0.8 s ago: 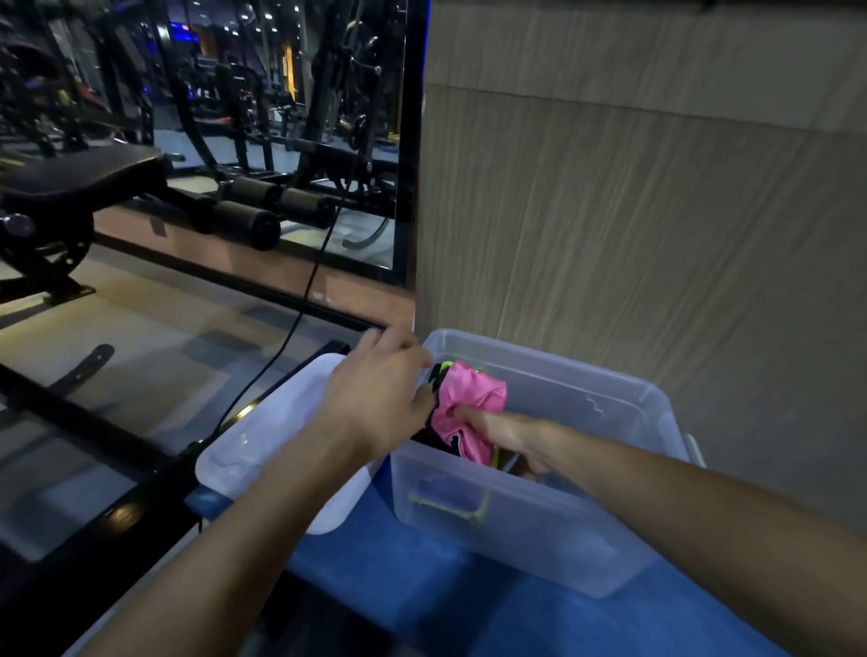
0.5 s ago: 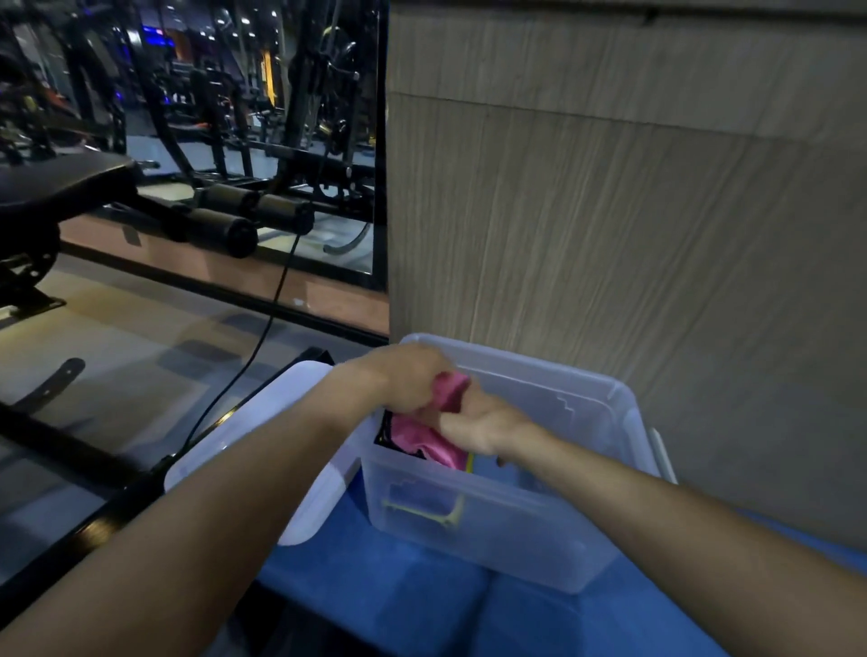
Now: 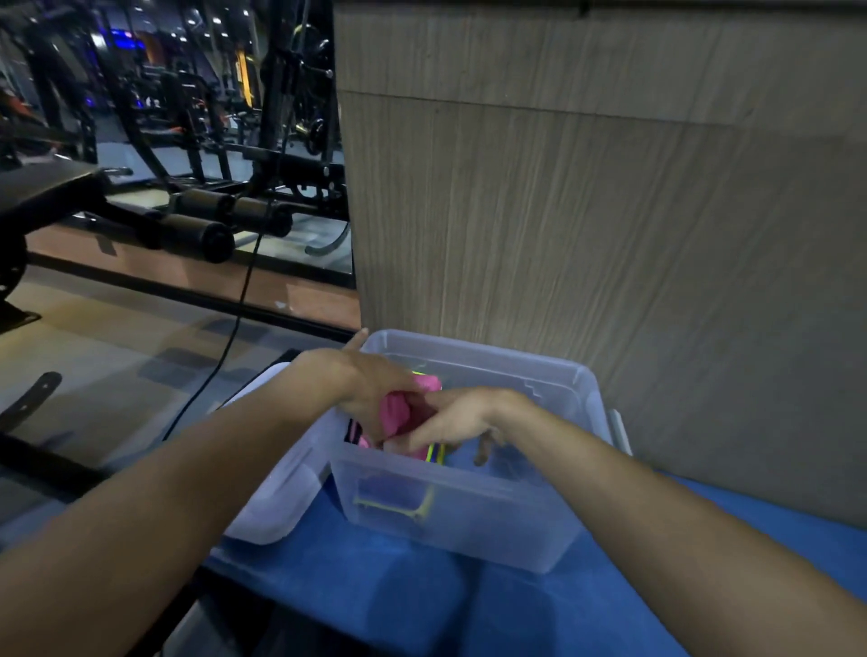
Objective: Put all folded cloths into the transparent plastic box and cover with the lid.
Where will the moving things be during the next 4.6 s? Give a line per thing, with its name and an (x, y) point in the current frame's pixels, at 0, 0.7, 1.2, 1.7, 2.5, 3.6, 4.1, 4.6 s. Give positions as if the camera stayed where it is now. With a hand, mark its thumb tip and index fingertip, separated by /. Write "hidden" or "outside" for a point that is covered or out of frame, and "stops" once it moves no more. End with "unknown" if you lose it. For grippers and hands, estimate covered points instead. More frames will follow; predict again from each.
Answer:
pink-topped stack of folded cloths: (402, 419) (423, 423) (423, 423) (423, 423) (423, 423) (423, 423) (402, 410) (408, 415)
light blue and black stack of folded cloths: hidden outside outside outside outside (694, 390) (483, 423) (489, 438)
left hand: (387, 450)/(429, 392) outside outside outside outside (560, 350)/(566, 334) (380, 420)/(400, 412) (381, 419)/(403, 373)
right hand: (390, 451)/(406, 423) outside outside outside outside (692, 364)/(656, 369) (480, 428)/(476, 437) (482, 450)/(485, 464)

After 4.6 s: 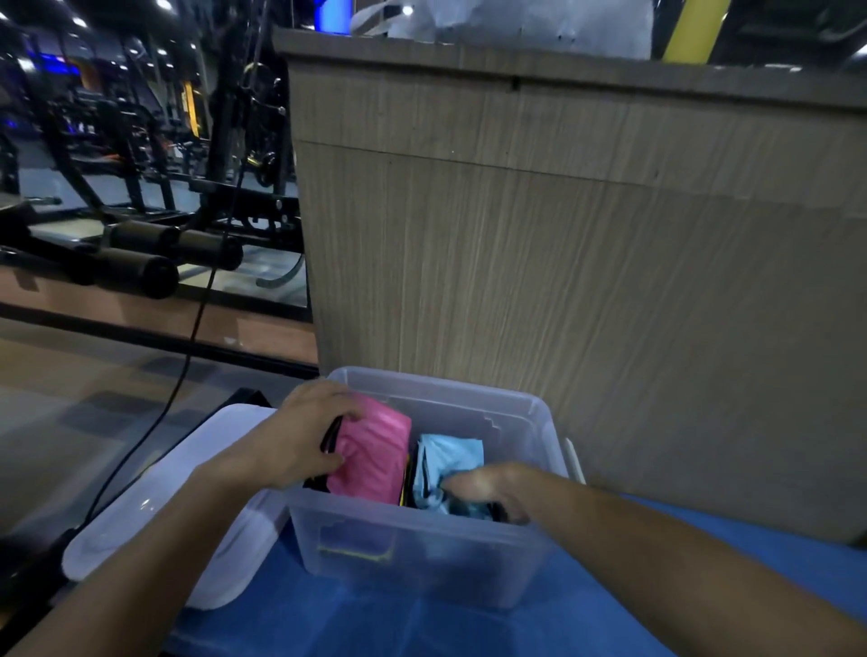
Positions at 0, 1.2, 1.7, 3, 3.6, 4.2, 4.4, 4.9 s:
pink-topped stack of folded cloths: (368, 452) (506, 468) (506, 468) (523, 493) (530, 541) (530, 541) (530, 541) hidden
light blue and black stack of folded cloths: (450, 471) (664, 552) (636, 531) (588, 519) outside outside outside hidden
white plastic lid: (183, 501) (183, 501) (183, 501) (183, 501) (207, 552) (673, 574) (695, 547) (615, 471)
transparent plastic box: (431, 494) (574, 534) (587, 562) stops
left hand: (340, 459)/(362, 410) (280, 567)/(243, 512) (291, 647)/(259, 549) (523, 469)/(514, 442) outside/(209, 637) (337, 570)/(428, 527) (401, 528)/(482, 489) (465, 449)/(466, 427)
right hand: (443, 483)/(447, 498) (606, 489)/(607, 485) (617, 528)/(620, 533) (558, 534)/(532, 499) (533, 514)/(519, 514) outside/(744, 443) (800, 512)/(808, 516) (694, 464)/(736, 518)

